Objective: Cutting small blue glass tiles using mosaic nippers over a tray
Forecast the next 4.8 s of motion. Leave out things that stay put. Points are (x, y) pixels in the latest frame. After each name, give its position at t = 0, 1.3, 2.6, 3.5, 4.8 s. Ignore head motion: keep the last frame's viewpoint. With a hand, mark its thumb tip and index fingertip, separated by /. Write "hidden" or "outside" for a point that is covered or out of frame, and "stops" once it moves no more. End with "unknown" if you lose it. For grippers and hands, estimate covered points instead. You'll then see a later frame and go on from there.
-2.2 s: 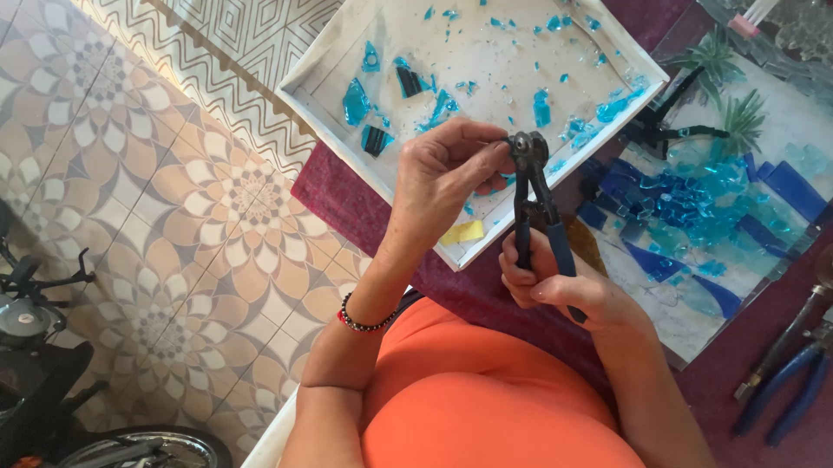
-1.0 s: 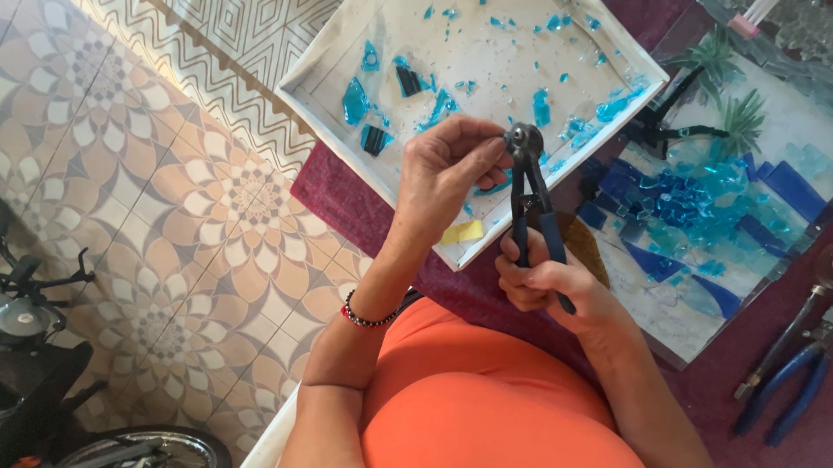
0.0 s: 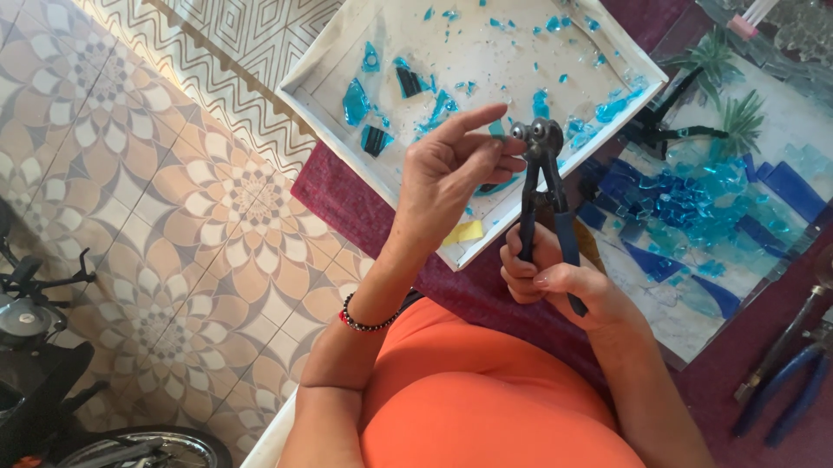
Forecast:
blue-handled wheeled mosaic nippers: (544, 195) (532, 207) (539, 199) (539, 207) (534, 204)
small dark teal glass piece: (497, 130) (502, 141) (508, 140) stops
left hand: (495, 147)/(504, 108) (500, 151)/(504, 113) (507, 150)/(514, 113) (513, 154)/(515, 115) (508, 148)/(514, 116)
right hand: (531, 283)/(507, 251) (526, 304)/(495, 265) (523, 285)/(519, 263) (534, 305)/(500, 266) (518, 285)/(508, 264)

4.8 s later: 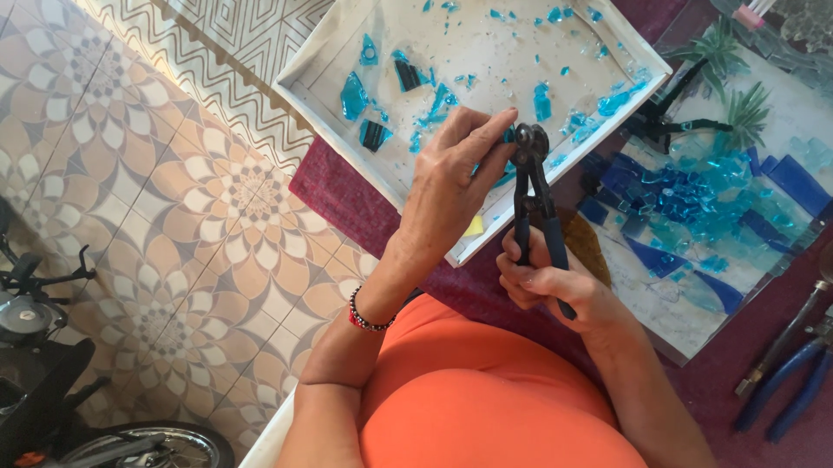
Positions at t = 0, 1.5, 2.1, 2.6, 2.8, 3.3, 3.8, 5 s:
blue-handled wheeled mosaic nippers: (534, 199) (533, 198) (528, 199) (527, 199) (525, 201) (526, 201) (527, 201) (535, 220)
small dark teal glass piece: (509, 135) (513, 138) (509, 139) (509, 140) (503, 137) (503, 137) (502, 137) (504, 157)
left hand: (508, 141)/(514, 109) (512, 147)/(517, 117) (506, 148)/(511, 118) (505, 148)/(510, 118) (499, 145)/(504, 115) (498, 145)/(503, 113) (498, 142)/(505, 113) (504, 164)/(506, 130)
right hand: (518, 281)/(508, 260) (516, 278)/(508, 254) (512, 281)/(503, 256) (510, 281)/(501, 253) (510, 287)/(493, 253) (514, 286)/(501, 259) (513, 285)/(503, 254) (523, 280)/(500, 278)

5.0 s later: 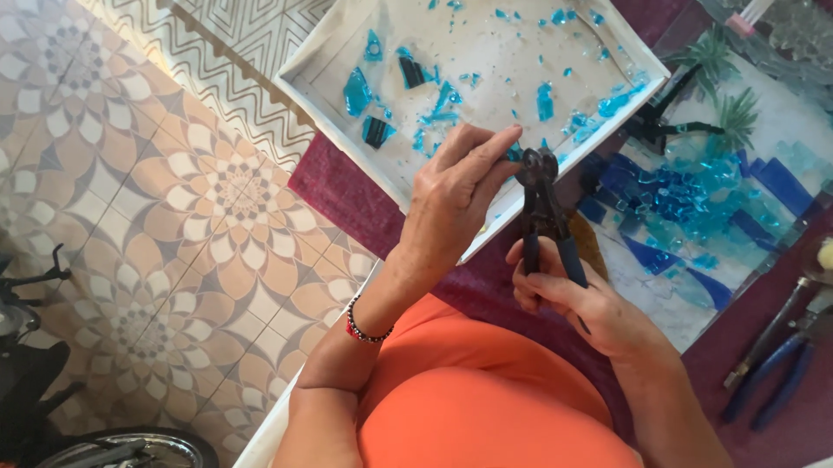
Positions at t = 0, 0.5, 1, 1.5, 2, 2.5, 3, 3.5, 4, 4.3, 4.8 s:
blue-handled wheeled mosaic nippers: (541, 217) (541, 216) (541, 215) (544, 208) (547, 209) (557, 202) (538, 212) (554, 206) (564, 201) (560, 204) (552, 207)
small dark teal glass piece: (514, 153) (516, 154) (513, 153) (511, 150) (509, 149) (499, 149) (497, 151) (508, 147) (514, 150) (518, 148) (521, 156)
left hand: (514, 161)/(517, 127) (514, 161)/(519, 129) (510, 161)/(514, 128) (510, 162)/(513, 126) (504, 160)/(513, 129) (498, 164)/(501, 128) (502, 168)/(503, 141) (511, 164)/(526, 131) (508, 163)/(519, 131) (508, 162)/(517, 138) (513, 162)/(516, 139)
right hand: (529, 276)/(506, 274) (528, 291)/(504, 272) (525, 290)/(511, 274) (526, 279)/(517, 257) (530, 285)/(510, 258) (541, 285)/(522, 252) (531, 296)/(510, 265) (538, 294)/(517, 255) (547, 289)/(521, 250) (542, 292)/(518, 253) (536, 296)/(511, 256)

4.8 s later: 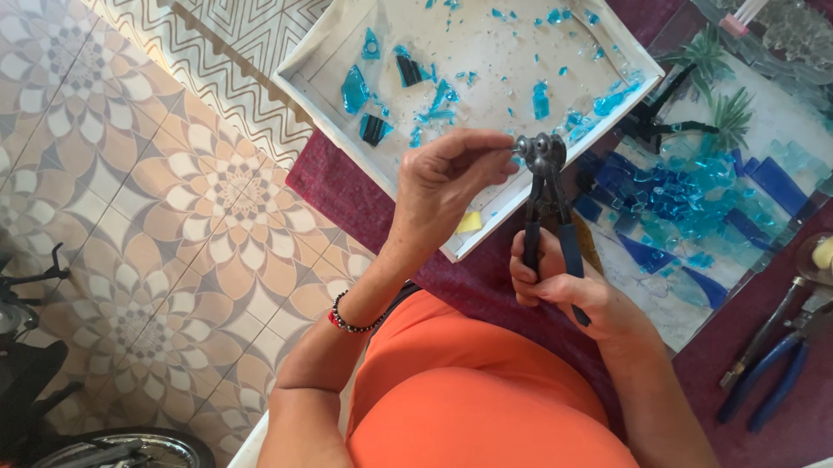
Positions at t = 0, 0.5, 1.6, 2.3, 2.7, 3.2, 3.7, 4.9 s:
blue-handled wheeled mosaic nippers: (548, 205) (551, 203) (693, 207) (675, 204) (664, 207) (614, 186) (535, 202) (528, 205)
oblong turquoise glass shard: (540, 100) (540, 100) (540, 100) (540, 100) (528, 100) (510, 100) (468, 105) (503, 122)
left hand: (509, 159)/(512, 137) (507, 159)/(467, 92) (479, 173)/(489, 166) (504, 121)/(511, 121) (544, 109)/(560, 65) (518, 106)/(512, 74) (464, 111)/(459, 79) (495, 104)/(499, 77)
right hand: (532, 293)/(507, 254) (539, 286)/(518, 258) (604, 296)/(590, 248) (561, 231)/(594, 206) (569, 237)/(588, 214) (543, 250)/(549, 217) (519, 288)/(500, 248) (518, 293)/(491, 262)

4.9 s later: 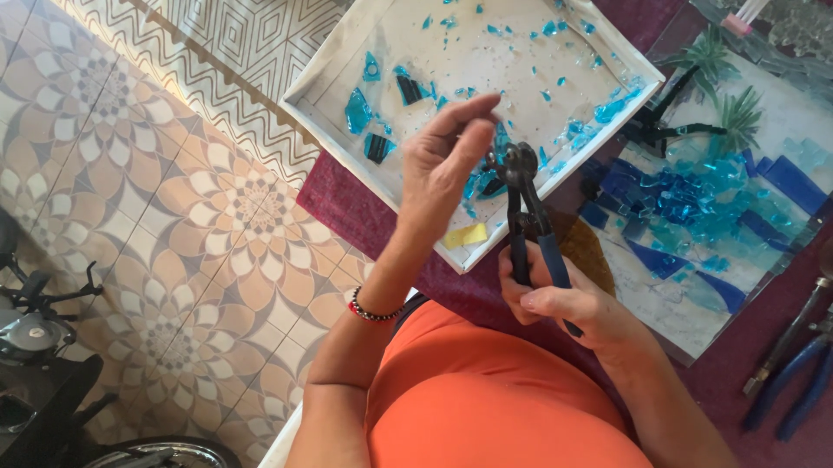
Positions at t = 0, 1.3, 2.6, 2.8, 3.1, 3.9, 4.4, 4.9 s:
left hand: (489, 125)/(493, 97) (487, 119)/(533, 135) (498, 128)/(530, 129) (496, 127)/(530, 128) (484, 122)/(529, 116) (498, 129)/(540, 125) (491, 126)/(532, 122) (487, 126)/(527, 127)
right hand: (522, 307)/(495, 277) (495, 285)/(499, 293) (524, 304)/(507, 286) (523, 301)/(505, 281) (512, 299)/(495, 280) (511, 292)/(502, 299) (523, 272)/(506, 280) (519, 291)/(513, 300)

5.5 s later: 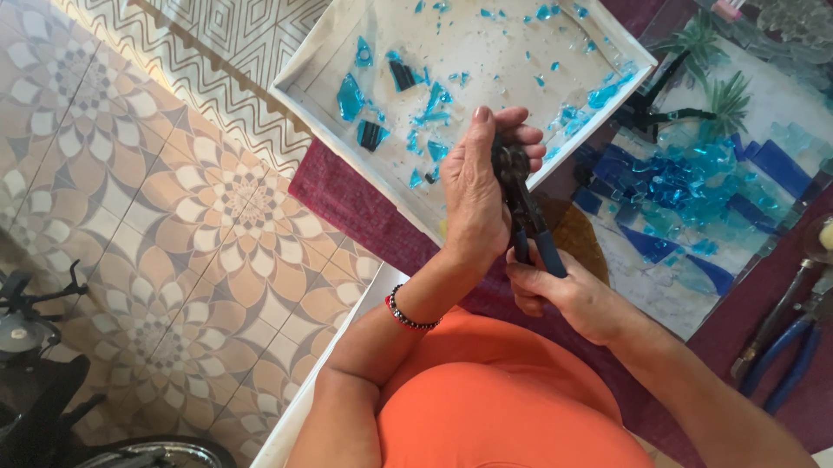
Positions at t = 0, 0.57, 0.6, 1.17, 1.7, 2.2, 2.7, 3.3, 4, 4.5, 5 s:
blue-handled wheeled mosaic nippers: (525, 213) (528, 202) (529, 203) (541, 199) (539, 203) (538, 203) (541, 205) (538, 207) (535, 205) (538, 210) (545, 210)
oblong turquoise glass shard: hidden (493, 127) (494, 127) (497, 118) (506, 121) (510, 124) (514, 127) (510, 142) (514, 143) (517, 144) hidden
left hand: (481, 113)/(522, 113) (470, 104)/(517, 92) (470, 103)/(517, 91) (475, 106)/(512, 80) (486, 102)/(523, 88) (493, 104)/(532, 98) (497, 114)/(522, 98) (503, 112)/(528, 100) (514, 117)/(534, 113) (513, 116)/(528, 116) (523, 121)/(533, 127)
right hand: (507, 266)/(504, 280) (515, 260)/(502, 265) (515, 259)/(500, 264) (528, 263)/(511, 257) (529, 273)/(512, 260) (531, 277)/(510, 261) (533, 281)/(510, 257) (530, 283)/(512, 266) (521, 276)/(508, 263) (524, 281)/(506, 267) (534, 293)/(507, 268)

